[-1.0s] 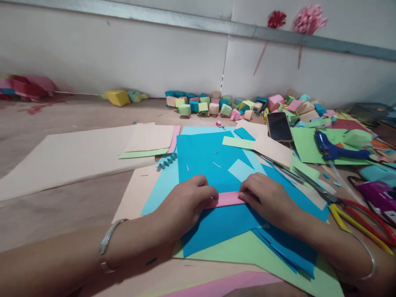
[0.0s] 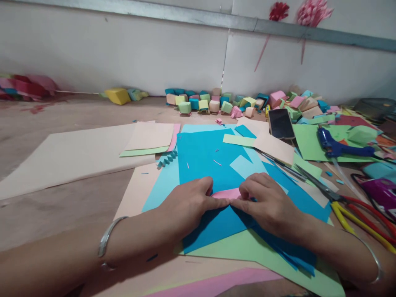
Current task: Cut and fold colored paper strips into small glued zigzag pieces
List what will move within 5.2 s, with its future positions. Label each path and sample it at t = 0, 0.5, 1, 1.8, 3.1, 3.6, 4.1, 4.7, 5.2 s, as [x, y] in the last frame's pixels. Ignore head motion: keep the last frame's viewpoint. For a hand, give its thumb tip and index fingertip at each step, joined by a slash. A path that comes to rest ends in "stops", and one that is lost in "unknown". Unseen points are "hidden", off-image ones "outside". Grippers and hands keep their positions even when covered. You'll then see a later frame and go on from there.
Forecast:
small pink paper strip: [226, 195] [231, 196] [227, 196] [223, 198] [229, 201] [228, 200] [229, 200] [227, 197] [219, 224]
left hand: [230, 198]/[211, 202] [229, 197]/[210, 201] [224, 204]/[218, 204] [210, 243]/[197, 248] [221, 214]/[207, 205] [220, 211]/[212, 207] [219, 209]/[219, 198] [229, 203]/[231, 188] [226, 206]/[229, 190]
right hand: [240, 201]/[234, 205] [267, 201]/[254, 200] [251, 202]/[243, 201] [248, 205]/[241, 203] [245, 202]/[241, 193] unknown

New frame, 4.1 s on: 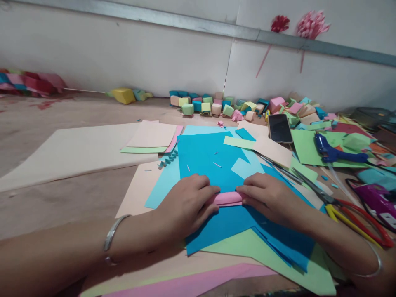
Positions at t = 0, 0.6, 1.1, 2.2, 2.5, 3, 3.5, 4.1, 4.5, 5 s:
small pink paper strip: [228, 199] [226, 194] [219, 219] [226, 203] [225, 200] stops
left hand: [218, 207]/[219, 196] [228, 200]/[230, 186] [225, 203]/[228, 188] [210, 216]/[208, 220] [209, 216]/[204, 224] [198, 208]/[200, 214] [195, 202]/[194, 213] [201, 205]/[188, 212] [199, 206]/[191, 213] [199, 204]/[191, 211]

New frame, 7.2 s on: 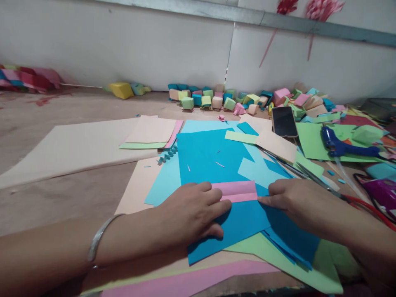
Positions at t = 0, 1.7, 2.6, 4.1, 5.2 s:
small pink paper strip: [230, 192] [227, 195] [231, 194] [231, 215] [230, 196]
left hand: [227, 242]/[229, 209] [223, 235]/[227, 219] [226, 247]/[221, 246] [231, 225]/[230, 208] [209, 203]/[204, 208]

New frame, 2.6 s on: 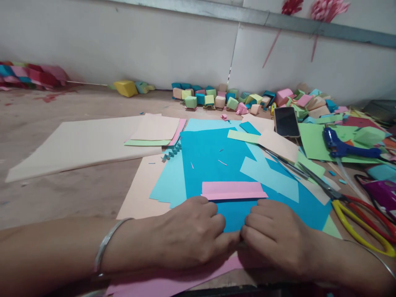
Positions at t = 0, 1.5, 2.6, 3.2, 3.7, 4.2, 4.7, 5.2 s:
small pink paper strip: [233, 191] [233, 211] [232, 193] stops
left hand: [228, 241]/[223, 241] [233, 220]/[232, 205] [211, 199]/[206, 204] [210, 197]/[206, 202] [213, 194]/[206, 201] [209, 190]/[204, 198] [205, 191]/[201, 198] [202, 193]/[202, 197]
right hand: [251, 240]/[262, 253] [245, 198]/[247, 206] [248, 194]/[254, 201] [249, 192]/[255, 197] [248, 192]/[255, 198] [248, 193]/[260, 197] [252, 193]/[258, 195] [251, 192]/[257, 195]

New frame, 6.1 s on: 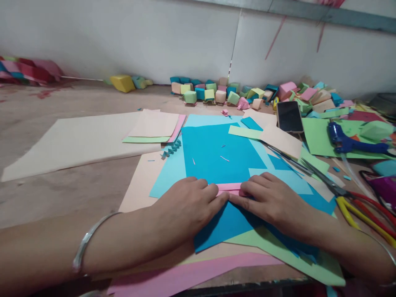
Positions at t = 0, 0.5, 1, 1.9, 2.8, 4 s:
small pink paper strip: [230, 189] [234, 190] [235, 190] [234, 191] [234, 194] [232, 209]
left hand: [210, 202]/[215, 203] [209, 204]/[215, 204] [223, 214]/[226, 202] [208, 194]/[197, 197] [215, 201]/[214, 206] [232, 210]/[217, 211]
right hand: [243, 204]/[229, 197] [268, 197]/[259, 197] [263, 197]/[253, 198] [257, 206]/[248, 203] [255, 194]/[251, 194] [239, 208]/[240, 209]

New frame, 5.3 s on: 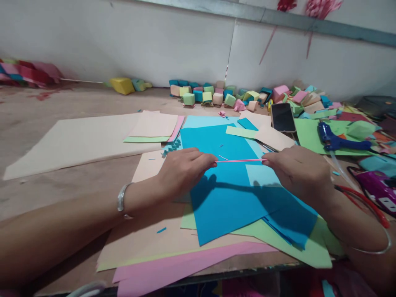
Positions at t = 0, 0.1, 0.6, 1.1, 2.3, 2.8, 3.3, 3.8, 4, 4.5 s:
small pink paper strip: [239, 161] [238, 160] [237, 194] [233, 174] [225, 189] [236, 204] [228, 188] [229, 188] [229, 187] [235, 180]
left hand: [213, 164]/[214, 164] [213, 162]/[212, 161] [223, 199]/[238, 190] [216, 177]/[213, 180] [233, 187]/[226, 206] [225, 171]/[224, 177] [229, 187]/[234, 186] [233, 197]/[235, 188] [228, 188]/[231, 188] [222, 179]/[225, 178]
right hand: [264, 163]/[266, 166] [265, 161]/[266, 165] [243, 192]/[240, 185] [254, 172]/[252, 174] [244, 194]/[231, 195] [249, 212]/[239, 217] [239, 192]/[235, 194] [240, 189]/[234, 192] [238, 192]/[234, 190] [237, 188]/[239, 184]

